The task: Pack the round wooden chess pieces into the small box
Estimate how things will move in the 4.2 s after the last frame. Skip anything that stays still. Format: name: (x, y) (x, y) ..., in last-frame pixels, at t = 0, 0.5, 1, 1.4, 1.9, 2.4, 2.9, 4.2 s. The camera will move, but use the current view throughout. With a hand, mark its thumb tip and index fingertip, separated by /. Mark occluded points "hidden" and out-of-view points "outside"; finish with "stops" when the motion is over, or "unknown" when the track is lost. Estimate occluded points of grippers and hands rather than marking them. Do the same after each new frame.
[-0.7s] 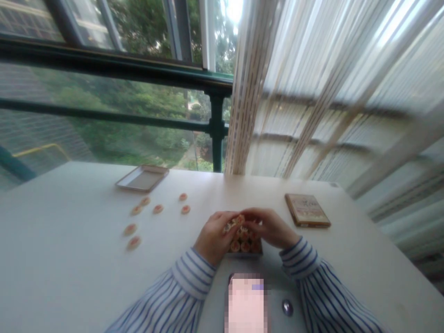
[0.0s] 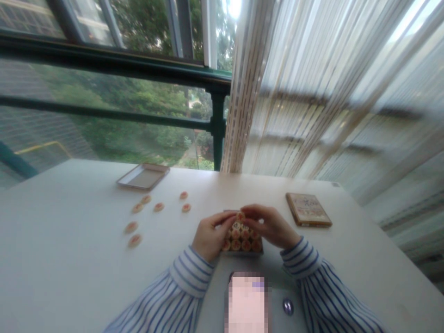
round wooden chess piece: (241, 217) (241, 219) (250, 218) (255, 220) stops
left hand: (235, 220)/(239, 215) (236, 219)/(240, 214) (223, 212)/(223, 208) (223, 214)/(223, 210) stops
right hand: (244, 223)/(240, 215) (244, 226)/(240, 218) (250, 222)/(247, 215) (257, 224)/(255, 220) (256, 227)/(255, 224) stops

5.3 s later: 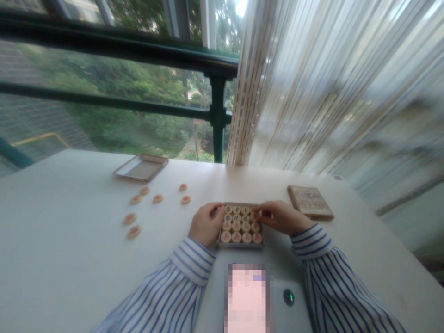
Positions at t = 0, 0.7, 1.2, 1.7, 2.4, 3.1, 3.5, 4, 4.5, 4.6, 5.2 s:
left hand: (224, 209)/(224, 205) (224, 209)/(224, 205) (224, 209)/(225, 205) (223, 209)/(224, 205) (222, 208)/(223, 205) (214, 203)/(214, 198) (193, 192)/(193, 186) (183, 189)/(183, 184) (185, 187)/(184, 182) stops
right hand: (258, 219)/(255, 216) (261, 210)/(257, 201) (260, 210)/(254, 204) (260, 210)/(254, 205) (262, 206)/(257, 201) (255, 202)/(250, 198) (238, 193)/(233, 190) (212, 191)/(208, 189) (207, 192)/(204, 190) stops

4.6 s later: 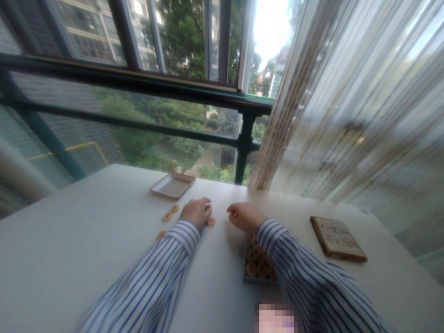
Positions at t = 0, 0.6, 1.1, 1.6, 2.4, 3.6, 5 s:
round wooden chess piece: (208, 205) (210, 206) (218, 206) (236, 215) (258, 233) (262, 239) (262, 237)
left hand: (211, 208)/(210, 202) (211, 208)/(212, 201) (220, 210)/(220, 200) (238, 219)/(239, 207) (258, 239)/(260, 225) (262, 248)/(265, 234) (259, 243)/(259, 234)
right hand: (232, 216)/(228, 213) (234, 219)/(229, 215) (243, 220)/(237, 215) (260, 226)/(252, 219) (276, 234)/(270, 231) (267, 240)/(263, 237) (268, 240)/(262, 234)

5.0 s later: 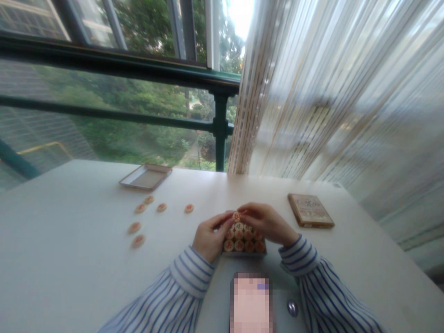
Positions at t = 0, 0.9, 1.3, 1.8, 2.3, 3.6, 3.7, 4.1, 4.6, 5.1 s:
round wooden chess piece: (237, 216) (236, 217) (236, 218) (237, 218) (248, 216) (248, 224) stops
left hand: (234, 223)/(235, 214) (233, 221)/(234, 213) (233, 221)/(235, 215) (234, 221)/(236, 216) (223, 215)/(223, 212) (224, 217)/(225, 216) stops
right hand: (242, 218)/(237, 214) (240, 225)/(234, 216) (239, 226)/(235, 219) (239, 226)/(236, 220) (249, 221)/(247, 216) (249, 227)/(248, 224) stops

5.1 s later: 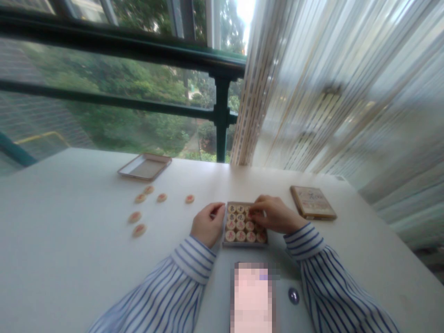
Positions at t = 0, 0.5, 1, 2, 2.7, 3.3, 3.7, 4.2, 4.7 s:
right hand: (253, 217)/(250, 216) (253, 218)/(250, 217) (253, 219)/(249, 216) (254, 218)/(250, 215) (267, 207)/(263, 202) (266, 222)/(261, 216) (266, 223)/(261, 215) (265, 222)/(260, 216) (270, 219)/(265, 216)

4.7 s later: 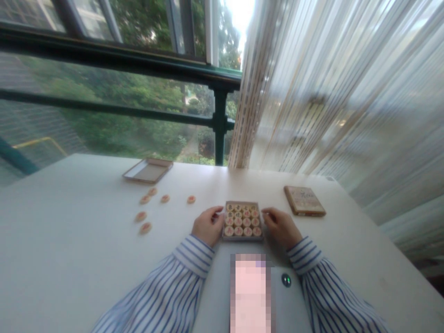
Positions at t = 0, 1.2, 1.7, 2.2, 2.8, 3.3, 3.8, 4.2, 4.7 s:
round wooden chess piece: (145, 228) (145, 228) (145, 228) (145, 228) (144, 228) (143, 228) (148, 226) (153, 226) (175, 224)
left hand: (225, 215)/(223, 209) (186, 228)/(187, 227) (154, 226)/(155, 223) (147, 230)/(145, 222) (148, 231)/(148, 225) (147, 230)/(149, 224) (151, 230)/(150, 222) (155, 230)/(155, 221) (176, 228)/(175, 218)
right hand: (265, 216)/(261, 214) (231, 214)/(229, 217) (210, 217)/(206, 215) (190, 223)/(189, 222) (174, 231)/(174, 229) (177, 232)/(176, 228) (179, 230)/(180, 225) (184, 228)/(186, 223) (205, 222)/(204, 217)

